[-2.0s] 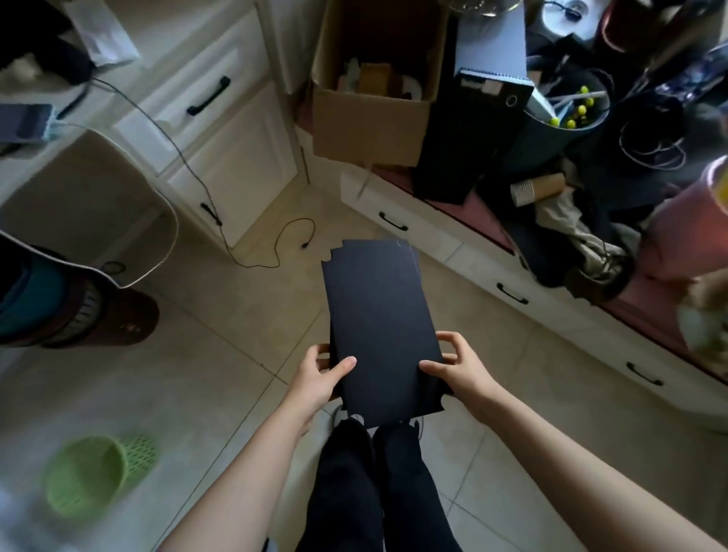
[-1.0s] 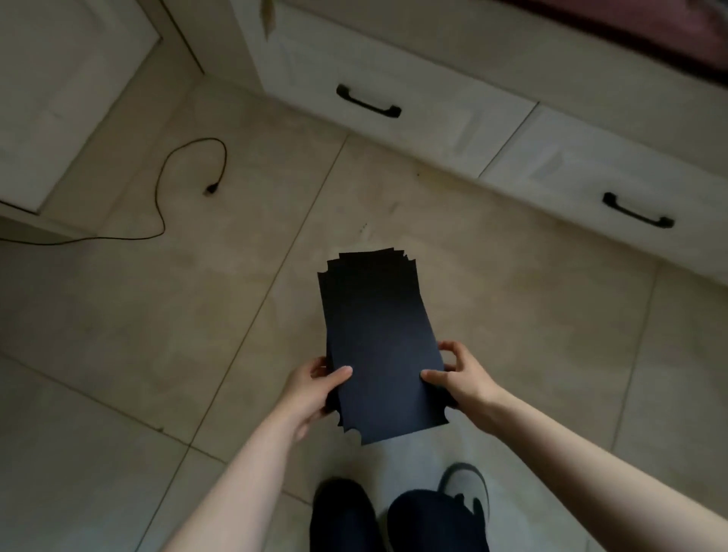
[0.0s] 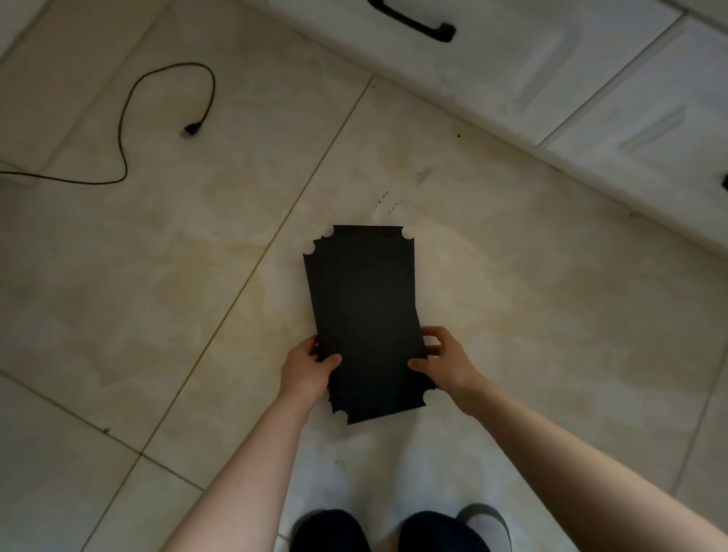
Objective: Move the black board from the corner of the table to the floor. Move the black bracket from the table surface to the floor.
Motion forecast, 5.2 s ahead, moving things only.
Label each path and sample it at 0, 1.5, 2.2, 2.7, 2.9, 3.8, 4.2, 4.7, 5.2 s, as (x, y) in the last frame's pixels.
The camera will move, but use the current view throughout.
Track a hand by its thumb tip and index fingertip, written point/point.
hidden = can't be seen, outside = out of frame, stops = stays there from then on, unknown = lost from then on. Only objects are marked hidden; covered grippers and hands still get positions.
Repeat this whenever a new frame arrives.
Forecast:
stack of black boards: (366, 322) (342, 352) stops

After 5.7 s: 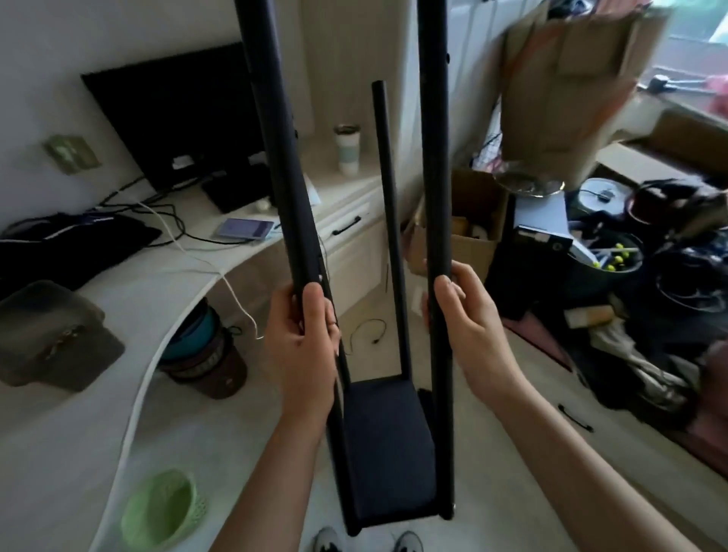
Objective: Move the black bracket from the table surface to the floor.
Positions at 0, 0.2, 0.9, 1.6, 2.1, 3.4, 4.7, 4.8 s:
black four-legged bracket: (390, 448) (426, 457) (495, 503) (563, 535) (534, 497) (541, 485) (531, 467) (531, 467)
left hand: (311, 280)/(326, 292) (395, 277)/(399, 296) (571, 321)/(561, 344) (652, 441)/(650, 438) (581, 441)/(584, 433) (558, 508)/(555, 490) (433, 463)/(436, 456) (395, 468)/(397, 460)
right hand: (435, 278)/(420, 270) (498, 296)/(488, 285) (654, 390)/(652, 382) outside (652, 467)/(657, 461) (618, 546)/(623, 535) (499, 455)/(491, 445) (465, 450)/(456, 443)

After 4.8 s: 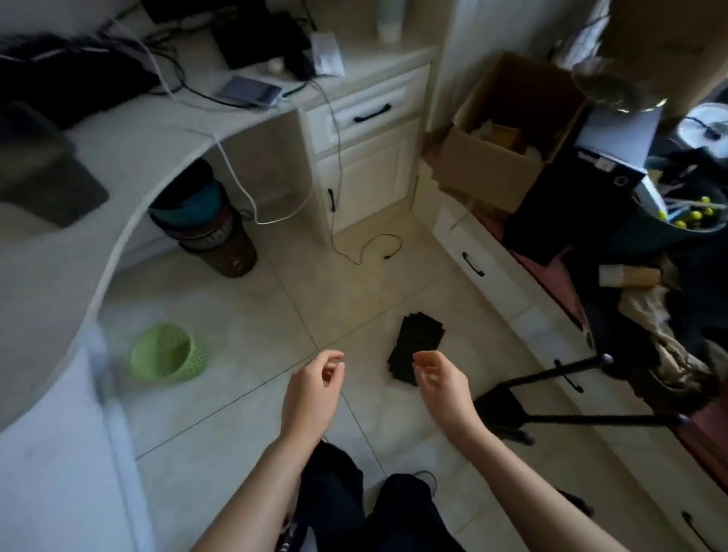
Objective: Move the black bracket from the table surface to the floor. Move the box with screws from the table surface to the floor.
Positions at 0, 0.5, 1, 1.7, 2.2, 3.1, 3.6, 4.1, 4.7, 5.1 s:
translucent box with screws: (45, 168) (45, 168) (45, 168) (45, 168) (65, 178) (97, 192) (200, 205) (323, 300) (471, 427) (541, 482)
left hand: (339, 364)/(344, 358) (166, 333)/(172, 326) (73, 274)/(73, 261) outside outside outside (102, 151)/(104, 171) (262, 237)/(261, 235) (462, 340)/(454, 338) (563, 395)/(548, 386)
right hand: (419, 366)/(413, 358) (252, 313)/(252, 307) (143, 231)/(144, 235) (47, 168)/(47, 179) (49, 175)/(51, 187) (98, 159)/(95, 163) (219, 176)/(222, 183) (367, 297)/(367, 302) (551, 496)/(544, 495) outside

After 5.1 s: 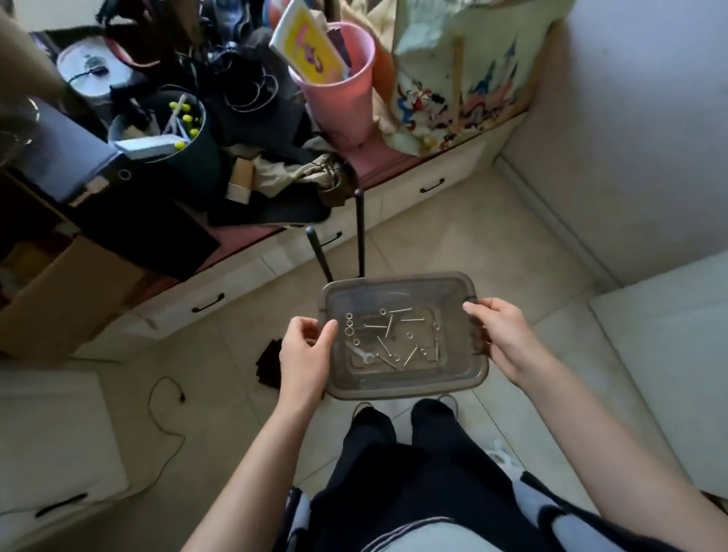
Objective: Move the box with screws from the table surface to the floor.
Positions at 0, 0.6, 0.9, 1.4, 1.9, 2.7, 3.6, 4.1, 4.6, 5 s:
translucent box with screws: (402, 336) (515, 278) (547, 267) (503, 289) (454, 311) (441, 315) (440, 309) (433, 290) (428, 280) (427, 277)
left hand: (330, 320)/(323, 329) (454, 269)/(452, 280) (497, 260)/(491, 268) (466, 289)/(463, 291) (430, 314)/(428, 312) (421, 326)/(419, 326) (420, 316)/(419, 313) (420, 305)/(419, 302) (415, 294)/(416, 292) (415, 293)/(414, 290)
right hand: (463, 307)/(465, 309) (565, 248)/(569, 248) (587, 236)/(588, 238) (529, 264)/(532, 265) (475, 295)/(476, 292) (459, 298)/(457, 291) (458, 306)/(456, 307) (449, 286)/(445, 284) (444, 276)/(440, 272) (442, 273)/(437, 271)

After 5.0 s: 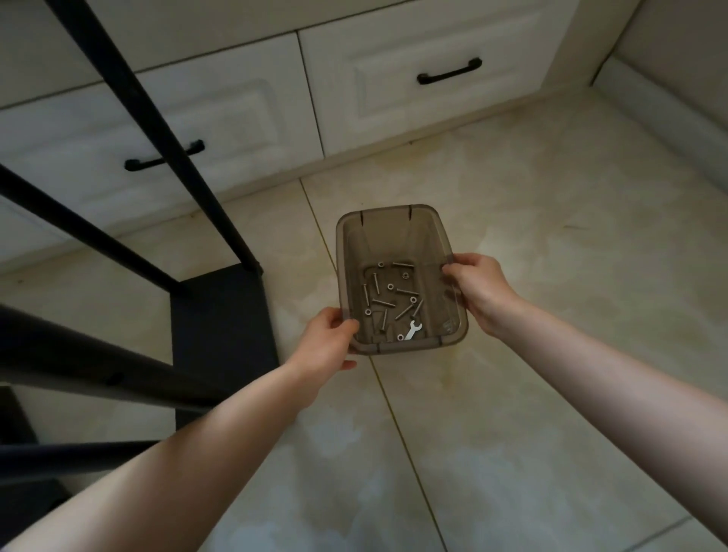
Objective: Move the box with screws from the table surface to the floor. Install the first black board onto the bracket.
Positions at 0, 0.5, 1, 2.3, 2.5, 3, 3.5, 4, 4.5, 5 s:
black four-legged bracket: (224, 339) (224, 339) (224, 339) (277, 422) (274, 435) (242, 429) (246, 428) (241, 413) (246, 411) (232, 413)
translucent box with screws: (400, 280) (402, 297) stops
left hand: (352, 319)/(354, 312) (277, 415)/(282, 400) outside unknown
right hand: (444, 273)/(434, 266) (455, 274)/(451, 254) outside/(61, 349) (130, 289)/(183, 276) (129, 297)/(158, 284) unknown

